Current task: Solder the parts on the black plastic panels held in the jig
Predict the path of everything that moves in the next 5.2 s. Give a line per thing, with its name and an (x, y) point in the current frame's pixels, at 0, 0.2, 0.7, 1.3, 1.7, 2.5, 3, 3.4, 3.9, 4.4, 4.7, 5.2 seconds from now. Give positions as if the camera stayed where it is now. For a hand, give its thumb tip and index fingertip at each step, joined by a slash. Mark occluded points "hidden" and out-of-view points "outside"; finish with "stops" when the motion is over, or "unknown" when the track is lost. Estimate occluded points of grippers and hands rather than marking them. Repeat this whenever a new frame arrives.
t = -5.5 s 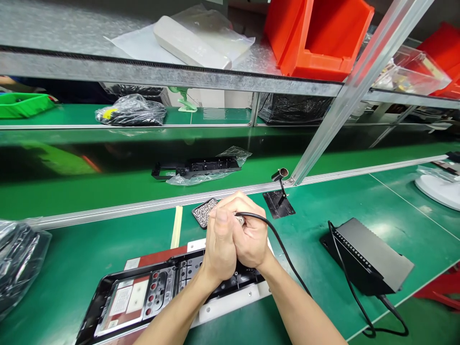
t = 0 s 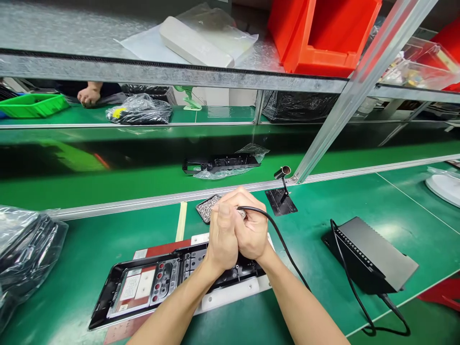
left hand: (228, 203)/(246, 222) (228, 204)/(243, 220) (227, 203)/(254, 218) (228, 205)/(247, 215) (225, 208)/(242, 214) (224, 207)/(242, 213) (225, 208)/(241, 211) (228, 206)/(248, 219) (229, 204)/(250, 222) (229, 205)/(251, 215) (229, 205)/(253, 216) (230, 210)/(245, 215)

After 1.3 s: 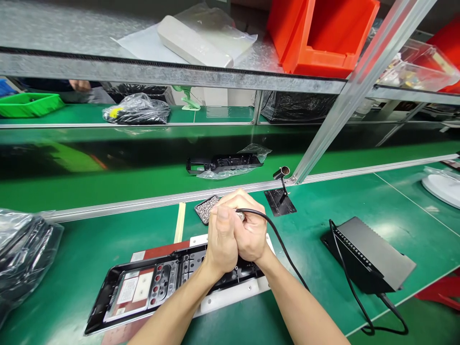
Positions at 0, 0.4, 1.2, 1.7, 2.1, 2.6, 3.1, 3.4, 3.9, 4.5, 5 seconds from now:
left hand: (227, 206)/(246, 216) (224, 209)/(241, 215) (224, 209)/(241, 214) (224, 209)/(240, 213) (228, 207)/(247, 220) (229, 205)/(249, 223) (229, 207)/(251, 216) (228, 207)/(253, 217) (229, 211)/(245, 216) (231, 210)/(246, 218) (228, 212)/(249, 228)

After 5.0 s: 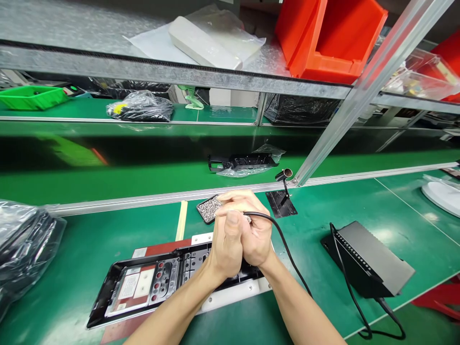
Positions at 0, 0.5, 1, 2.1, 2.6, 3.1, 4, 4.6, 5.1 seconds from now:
yellow-handled corded soldering iron: (248, 220) (234, 231) (238, 233) (233, 236) (232, 237) (233, 237) (233, 238) (233, 240) hidden
left hand: (234, 212)/(252, 229) (216, 220)/(235, 221) (196, 257)/(186, 272) (197, 259)/(185, 274) (197, 260)/(185, 273) (200, 264)/(187, 273) stops
right hand: (233, 214)/(217, 214) (235, 207)/(216, 199) (246, 207)/(243, 229) (247, 202)/(245, 228) (246, 202)/(245, 229) (247, 204)/(245, 232) (246, 205)/(244, 234) (247, 206)/(245, 234) (247, 207)/(246, 230)

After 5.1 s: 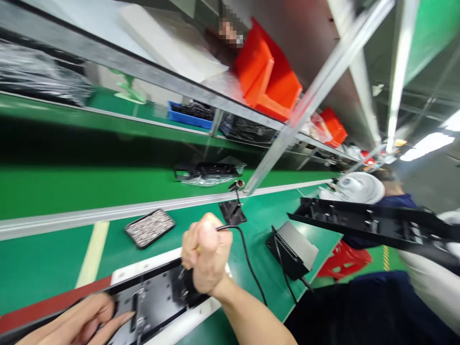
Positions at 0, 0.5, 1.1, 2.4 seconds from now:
right hand: (204, 219)/(200, 244) (206, 220)/(203, 251) (206, 217)/(200, 247) (196, 226)/(197, 250)

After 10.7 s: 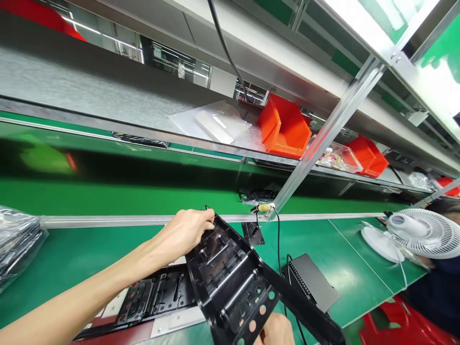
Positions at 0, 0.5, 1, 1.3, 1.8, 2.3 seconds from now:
left hand: (209, 221)/(205, 230) (207, 223)/(204, 232) (199, 224)/(198, 233) stops

